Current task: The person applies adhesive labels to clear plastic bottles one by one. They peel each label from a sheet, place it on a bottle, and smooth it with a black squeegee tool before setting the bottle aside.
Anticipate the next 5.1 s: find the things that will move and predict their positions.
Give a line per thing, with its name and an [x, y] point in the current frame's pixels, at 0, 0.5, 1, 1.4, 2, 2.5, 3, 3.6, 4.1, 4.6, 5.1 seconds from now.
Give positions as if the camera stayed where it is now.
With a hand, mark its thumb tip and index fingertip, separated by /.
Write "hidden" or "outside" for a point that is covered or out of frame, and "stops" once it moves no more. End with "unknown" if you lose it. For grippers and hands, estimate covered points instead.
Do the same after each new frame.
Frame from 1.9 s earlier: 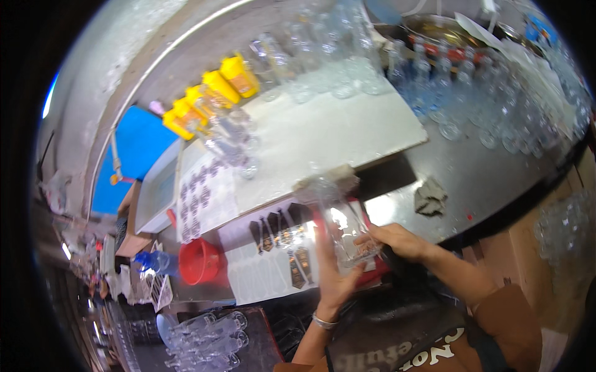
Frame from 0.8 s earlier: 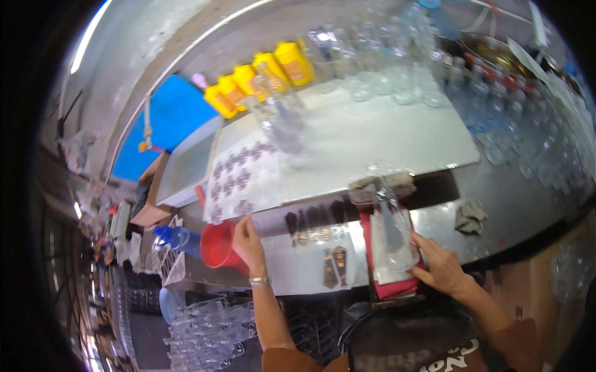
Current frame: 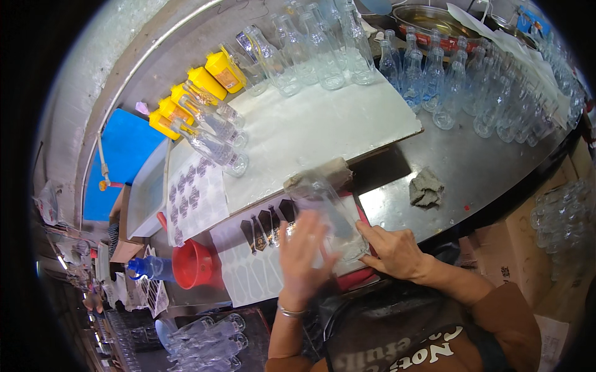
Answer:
clear bottle: [337, 221] [331, 219] [329, 216] [331, 217] [330, 217] [329, 217] [338, 223] [330, 217] [331, 215] [328, 217] [320, 211]
black squeegee: hidden hidden hidden [390, 214] [365, 217] [340, 198] [335, 246] [333, 259] [353, 213] [325, 221] hidden
purple printed label: [240, 230] [338, 226] [338, 223] [337, 224] [337, 224] [337, 224] [337, 224] [337, 224] [337, 224] hidden hidden
left hand: [334, 249]/[324, 220] [334, 237]/[329, 209] [337, 236]/[324, 210] [333, 237]/[323, 210] [333, 236]/[324, 208] [340, 242]/[317, 209] [361, 258]/[308, 224] [350, 264]/[294, 235] [343, 265]/[301, 231] [343, 261]/[299, 231] [305, 175]/[284, 156]
right hand: [364, 258]/[360, 221] [361, 242]/[356, 215] [347, 232]/[343, 210] [379, 182]/[371, 195] [367, 214]/[357, 202] [347, 195]/[336, 180] [349, 258]/[349, 253] [339, 215]/[337, 211] [369, 234]/[362, 223] [330, 209]/[330, 204] [351, 266]/[350, 261]

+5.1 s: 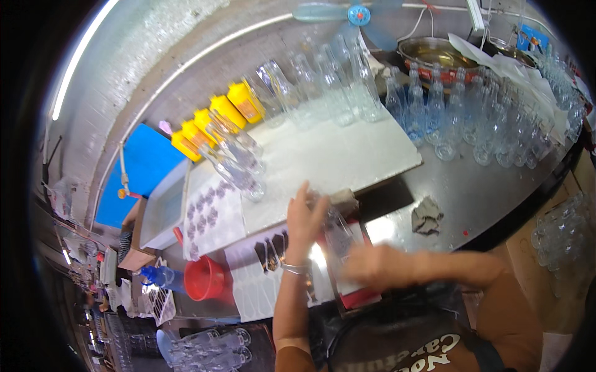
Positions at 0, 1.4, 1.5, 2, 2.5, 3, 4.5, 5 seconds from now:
clear bottle: [335, 232] hidden hidden [269, 126] stops
clear bottle: [290, 97] [293, 92] [292, 104] [343, 240] [349, 240] [355, 236] [346, 239] [344, 239]
black and gold tie-shaped label: [261, 253] [261, 253] [261, 253] [261, 253] [261, 253] [265, 262] [349, 242] [347, 244]
left hand: [324, 198]/[306, 180] [290, 75]/[278, 76] [290, 78]/[282, 80] [333, 202]/[321, 194] [352, 265]/[337, 242] [277, 288]/[263, 278] [349, 265]/[354, 255] [343, 246]/[339, 220]
right hand: [360, 280]/[359, 276] [401, 241]/[394, 228] [405, 238]/[397, 224] [364, 260]/[363, 224] [363, 265]/[364, 229] [389, 256]/[386, 238] [368, 282]/[365, 241] [355, 259]/[358, 232]

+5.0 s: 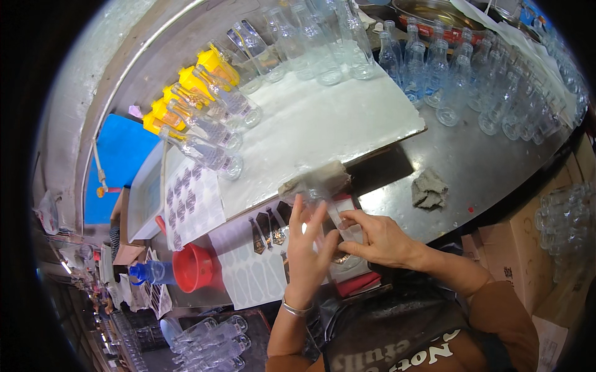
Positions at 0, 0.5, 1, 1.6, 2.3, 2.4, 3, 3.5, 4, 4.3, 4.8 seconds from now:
black squeegee: hidden hidden hidden hidden hidden hidden hidden [334, 188] [313, 180] [349, 277] [360, 223]
left hand: [329, 232]/[321, 204] [329, 229]/[312, 199] [345, 254]/[321, 216] [338, 250]/[319, 218] [330, 244]/[306, 212] [327, 234]/[304, 202] [333, 228]/[317, 201] [335, 229]/[299, 199] [333, 228]/[296, 201] [295, 220]/[301, 207] [314, 200]/[327, 203]
right hand: [344, 246]/[345, 214] [340, 244]/[345, 214] [356, 242]/[351, 213] [351, 244]/[348, 217] [355, 240]/[352, 213] [354, 239]/[351, 212] [351, 240]/[348, 213] [342, 182]/[331, 170] [317, 184]/[310, 176] [359, 266]/[343, 262] [325, 198]/[339, 208]

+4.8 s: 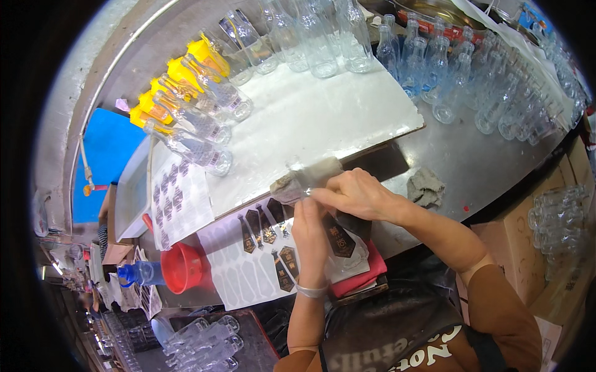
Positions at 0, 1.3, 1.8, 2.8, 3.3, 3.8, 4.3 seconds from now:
black squeegee: [354, 221] [333, 179] [334, 273] [349, 259] [343, 229] [334, 210] [326, 191]
left hand: [306, 198]/[320, 200] [295, 197]/[320, 189] [281, 228]/[285, 209] [352, 268]/[295, 234] [350, 265]/[317, 231] [352, 264]/[299, 237] [355, 265]/[294, 238]
right hand: [318, 196]/[333, 205] [337, 181]/[331, 164] [338, 261]/[332, 255] [358, 263]/[354, 257] [354, 231]/[340, 218] [335, 270]/[326, 262] [341, 221]/[338, 213]

